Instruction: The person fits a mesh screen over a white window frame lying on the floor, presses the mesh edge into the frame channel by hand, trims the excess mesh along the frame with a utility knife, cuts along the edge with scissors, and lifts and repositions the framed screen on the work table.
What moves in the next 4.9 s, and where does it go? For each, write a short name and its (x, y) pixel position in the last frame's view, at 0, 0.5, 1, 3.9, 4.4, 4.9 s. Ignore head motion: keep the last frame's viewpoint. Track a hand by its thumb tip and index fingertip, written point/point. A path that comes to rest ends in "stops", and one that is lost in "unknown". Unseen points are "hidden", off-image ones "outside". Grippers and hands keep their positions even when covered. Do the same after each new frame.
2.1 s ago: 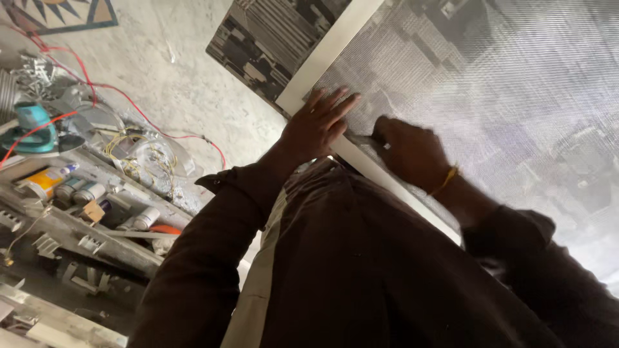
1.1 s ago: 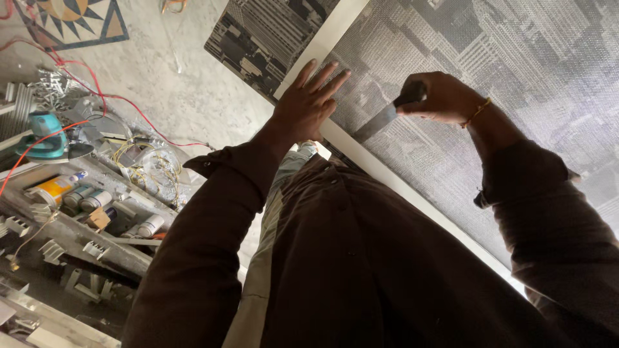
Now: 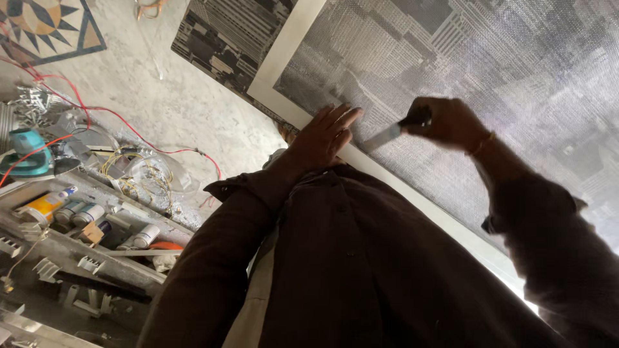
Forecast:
metal try square: (394, 131) (367, 141) (364, 109) hidden hidden (440, 151)
left hand: (351, 138)/(344, 134) (349, 139)/(339, 131) (347, 154)/(328, 127) outside outside (275, 168)/(259, 148)
right hand: (401, 132)/(409, 126) (370, 138)/(387, 134) (373, 108)/(379, 101) unknown

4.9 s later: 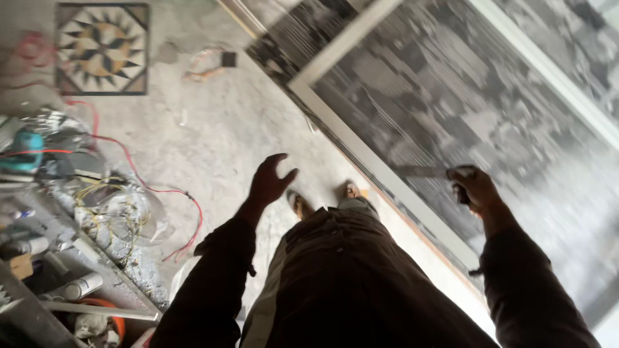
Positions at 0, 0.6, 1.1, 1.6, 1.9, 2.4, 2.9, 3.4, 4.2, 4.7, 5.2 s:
metal try square: (437, 173) (434, 172) (421, 173) (422, 164) (412, 162) (400, 150) (393, 140) (414, 161) (415, 165) (440, 188) (453, 214)
left hand: (296, 169)/(285, 152) (385, 172)/(358, 156) (381, 172)/(358, 159) (378, 173)/(356, 160) (375, 174)/(355, 161) (375, 174)/(355, 162) (375, 173)/(355, 160) (375, 173)/(356, 159) (374, 173)/(355, 160) (383, 179)/(361, 167) (401, 197)/(373, 184)
right hand: (448, 168)/(448, 168) (446, 168)/(449, 167) (431, 167)/(432, 164) (430, 161)/(432, 157) (422, 160)/(422, 157) (411, 145)/(412, 142) (403, 136)/(403, 130) (421, 156)/(423, 152) (426, 159)/(425, 157) (448, 181)/(450, 178) (461, 213)/(464, 209)

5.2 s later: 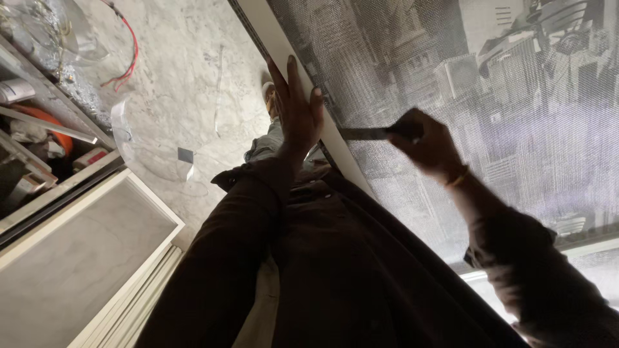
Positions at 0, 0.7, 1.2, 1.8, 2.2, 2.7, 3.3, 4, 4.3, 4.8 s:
metal try square: (377, 133) (368, 121) (349, 103) (443, 109) (423, 175) (305, 178) (301, 187) (298, 178) (293, 181) (293, 187)
left hand: (317, 90)/(290, 59) (316, 90)/(292, 58) (313, 86)/(292, 56) (311, 89)/(287, 52) (245, 62)/(285, 56) (249, 28)/(294, 62) (300, 58)/(311, 85) (311, 58)/(323, 94) (282, 33)/(299, 71) (296, 77)/(301, 108)
right hand: (387, 135)/(394, 130) (380, 121)/(389, 115) (357, 107)/(366, 98) (456, 124)/(459, 120) (425, 204)/(421, 198) (306, 201)/(304, 194) (291, 210)/(289, 204) (288, 200)/(288, 195) (285, 200)/(285, 194) (278, 205)/(282, 196)

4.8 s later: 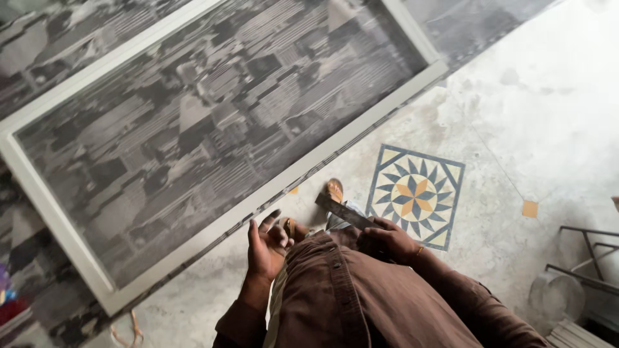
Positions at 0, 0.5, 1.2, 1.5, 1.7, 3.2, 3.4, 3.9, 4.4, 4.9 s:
metal try square: (350, 216) (371, 190) (363, 136) (319, 149) (294, 145) (338, 124) (330, 127) (324, 135) (323, 145) (314, 150)
white-framed mesh screen: (222, 121) (222, 121) (222, 121) (222, 121) (222, 121) (238, 101) (237, 101) (235, 104) stops
left hand: (249, 220)/(277, 214) (281, 187)/(298, 189) (361, 160)/(356, 142) (300, 157)/(310, 163) (279, 146)/(283, 155) (339, 123)/(331, 127) (325, 122)/(321, 129) (318, 137)/(311, 142) (323, 142)/(317, 142) (314, 150)/(308, 152)
right hand: (368, 229)/(362, 225) (389, 207)/(382, 203) (372, 159)/(353, 152) (335, 171)/(334, 159) (382, 129)/(403, 128) (407, 121)/(426, 125) (409, 120)/(426, 127) (406, 123)/(420, 128) (405, 121)/(417, 125) (408, 118)/(425, 122)

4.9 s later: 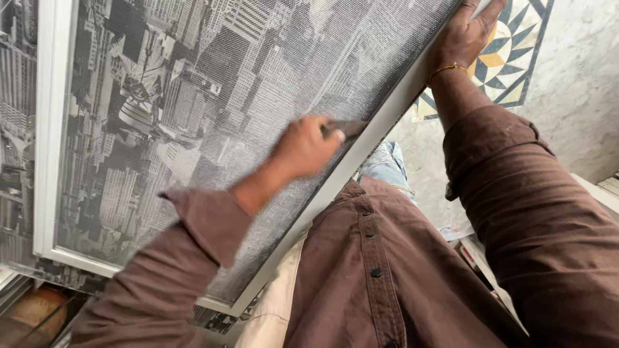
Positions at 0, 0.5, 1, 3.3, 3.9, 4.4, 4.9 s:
metal try square: (341, 128) (330, 144) (309, 152) (300, 185) (292, 208) (335, 94) outside
white-framed mesh screen: (213, 106) (212, 106) (209, 111) (207, 150) (201, 153) (225, 101) (257, 33)
left hand: (343, 134)/(334, 129) (323, 147)/(315, 145) (304, 158)/(298, 163) (294, 190)/(289, 192) (287, 215)/(289, 201) (328, 100)/(324, 103) outside

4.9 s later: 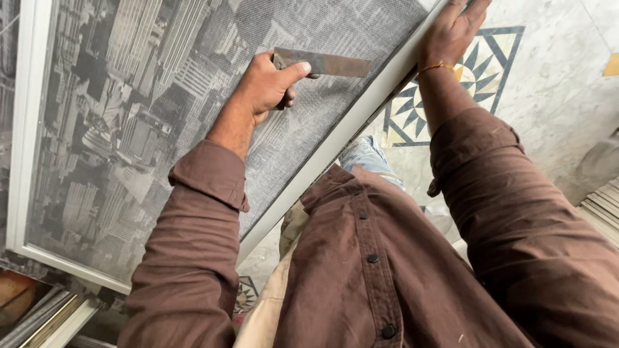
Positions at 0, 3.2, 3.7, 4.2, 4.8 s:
metal try square: (317, 64) (298, 178) (312, 102) (343, 38) outside
white-framed mesh screen: (184, 111) hidden hidden (188, 97) (195, 85)
left hand: (308, 66)/(305, 67) (313, 170)/(312, 148) (308, 106)/(304, 105) (333, 39)/(321, 48) outside

